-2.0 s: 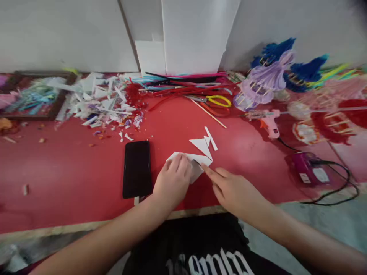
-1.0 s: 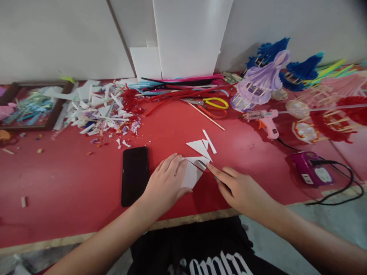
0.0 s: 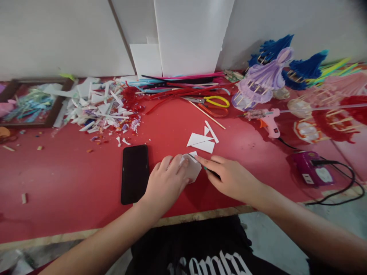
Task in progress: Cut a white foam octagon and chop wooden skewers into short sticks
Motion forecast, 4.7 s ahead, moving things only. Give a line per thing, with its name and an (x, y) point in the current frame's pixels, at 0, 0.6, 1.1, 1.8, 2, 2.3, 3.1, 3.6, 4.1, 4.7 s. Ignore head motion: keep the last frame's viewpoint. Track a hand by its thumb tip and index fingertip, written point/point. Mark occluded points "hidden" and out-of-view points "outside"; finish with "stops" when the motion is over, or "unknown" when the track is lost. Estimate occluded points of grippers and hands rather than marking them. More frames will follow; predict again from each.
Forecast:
white foam octagon: (192, 168) (192, 169) (192, 169) (192, 169) (192, 167) (189, 169) (192, 171) (191, 171) (194, 178) (184, 180)
green and black utility knife: (211, 172) (210, 168) (209, 169) (222, 185) (232, 193) (218, 180) (203, 173) (211, 180) (248, 166) (252, 167)
left hand: (185, 177)/(186, 161) (184, 181)/(189, 160) (187, 179)/(191, 161) (188, 179)/(189, 160) (190, 180)/(188, 160) (191, 182)/(188, 162) (191, 181)/(193, 162) (193, 182)/(190, 163) (200, 179)/(193, 157) (209, 166)/(222, 154)
right hand: (211, 170)/(196, 157) (208, 166)/(193, 154) (209, 167)/(193, 155) (225, 187)/(209, 170) (231, 189)/(215, 171) (216, 177)/(202, 159) (208, 175)/(195, 158) (222, 194)/(209, 175) (242, 160)/(236, 146) (202, 194)/(190, 190)

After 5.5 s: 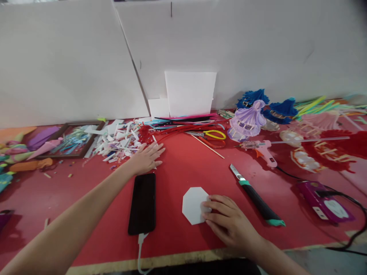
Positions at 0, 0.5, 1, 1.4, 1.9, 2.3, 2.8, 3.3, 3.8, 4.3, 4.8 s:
white foam octagon: (196, 205) (196, 203) (190, 190) (192, 190) (186, 190) (186, 190) (187, 189) (184, 172) (185, 174) (183, 184) (185, 183)
green and black utility knife: (257, 199) (257, 199) (257, 199) (257, 199) (251, 190) (241, 207) (217, 213) (205, 174) (209, 182) (207, 191) (209, 190)
left hand: (160, 159)/(165, 150) (153, 161)/(158, 149) (154, 147)/(154, 143) (194, 205)/(181, 176) (189, 212)/(193, 196) (192, 220)/(199, 211) (187, 199)/(179, 178) (184, 185)/(175, 157) (174, 171)/(174, 165) (174, 171)/(176, 165) (178, 181)/(181, 166)
right hand: (212, 218)/(203, 217) (212, 213)/(202, 210) (205, 199)/(196, 196) (204, 187)/(206, 186) (242, 188)/(251, 175) (233, 191)/(229, 183) (207, 194)/(202, 183) (195, 169)/(200, 168) (203, 168)/(201, 172) (196, 182)/(198, 179) (200, 179)/(199, 177)

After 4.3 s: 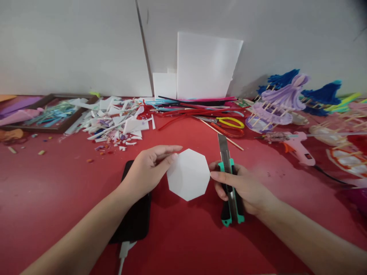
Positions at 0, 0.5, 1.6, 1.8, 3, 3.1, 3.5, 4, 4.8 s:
white foam octagon: (189, 174) (192, 172) (188, 176) (199, 193) (196, 188) stops
green and black utility knife: (229, 186) (231, 184) (226, 185) (233, 198) (233, 207) (233, 207) (233, 205) (226, 205) (248, 246)
left hand: (179, 154)/(181, 149) (183, 168)/(188, 150) (184, 197)/(192, 167) (188, 210)/(194, 186) (197, 205)/(205, 186) (198, 205)/(206, 186) (196, 207)/(207, 188) (197, 203)/(206, 186) (195, 205)/(204, 186)
right hand: (209, 172)/(210, 170) (214, 169)/(212, 167) (217, 171)/(209, 155) (225, 197)/(210, 172) (229, 210)/(209, 181) (230, 210)/(210, 180) (230, 208)/(208, 180) (224, 205)/(204, 179) (252, 252)/(226, 214)

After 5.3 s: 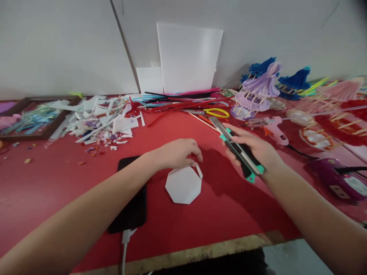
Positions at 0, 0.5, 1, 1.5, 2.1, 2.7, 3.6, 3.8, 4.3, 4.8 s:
white foam octagon: (183, 184) (183, 184) (183, 184) (184, 173) (186, 170) (186, 170) (186, 158) (186, 172) stops
green and black utility knife: (239, 153) (233, 148) (235, 151) (235, 151) (235, 151) (236, 151) (234, 152) (229, 165) (209, 179) (208, 180)
thin white foam strip: (199, 170) (172, 141) hidden hidden hidden hidden hidden hidden hidden hidden
left hand: (196, 164)/(201, 163) (167, 138)/(164, 141) unknown
right hand: (230, 140)/(220, 126) (226, 136)/(218, 125) (226, 137)/(218, 127) (226, 138)/(217, 128) (226, 139)/(217, 128) (227, 138)/(219, 128) (224, 141)/(218, 128) (221, 161)/(213, 138) (212, 183)/(191, 162) (211, 184)/(190, 162)

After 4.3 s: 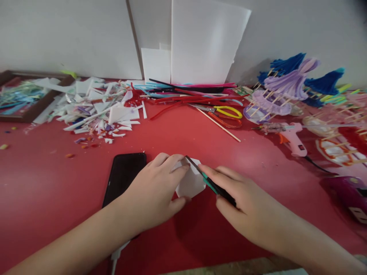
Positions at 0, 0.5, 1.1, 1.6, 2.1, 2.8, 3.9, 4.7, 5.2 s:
green and black utility knife: (218, 189) (218, 190) (217, 191) (216, 191) (220, 202) (237, 232) (237, 167) (233, 200) (230, 196)
left hand: (183, 193)/(190, 170) (182, 193)/(189, 172) (182, 193)/(189, 172) (182, 193)/(189, 170) (187, 191)/(190, 168) (189, 193)/(189, 168) (183, 206)/(184, 155) (190, 206)/(199, 174) (192, 206)/(201, 173)
right hand: (222, 194)/(197, 166) (221, 196)/(196, 167) (221, 197)/(196, 167) (220, 198)/(197, 169) (226, 210)/(202, 178) (247, 244)/(217, 201) (231, 157)/(227, 138) (228, 195)/(211, 170) (228, 196)/(211, 171)

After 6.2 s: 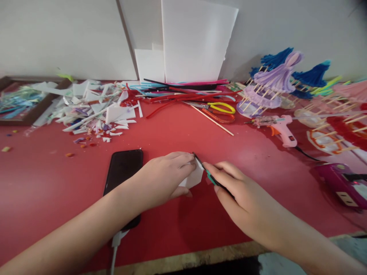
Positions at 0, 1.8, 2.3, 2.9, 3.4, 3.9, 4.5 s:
white foam octagon: (193, 173) (183, 173) (183, 173) (183, 173) (193, 178) (193, 178) (189, 176)
green and black utility knife: (219, 183) (240, 138) (238, 138) (238, 140) (238, 142) (232, 152) (225, 184)
thin white foam strip: hidden (206, 163) (189, 139) hidden hidden hidden hidden
left hand: (188, 194)/(195, 168) (200, 153)/(210, 153) (181, 133)/(184, 139) (173, 164)/(162, 146) (180, 196)/(198, 175) (180, 198)/(194, 174) (184, 191)/(198, 175)
right hand: (219, 183)/(202, 163) (239, 130)/(233, 110) (236, 129)/(231, 114) (235, 131)/(229, 116) (234, 132)/(228, 117) (225, 143)/(219, 125) (221, 186)/(202, 167)

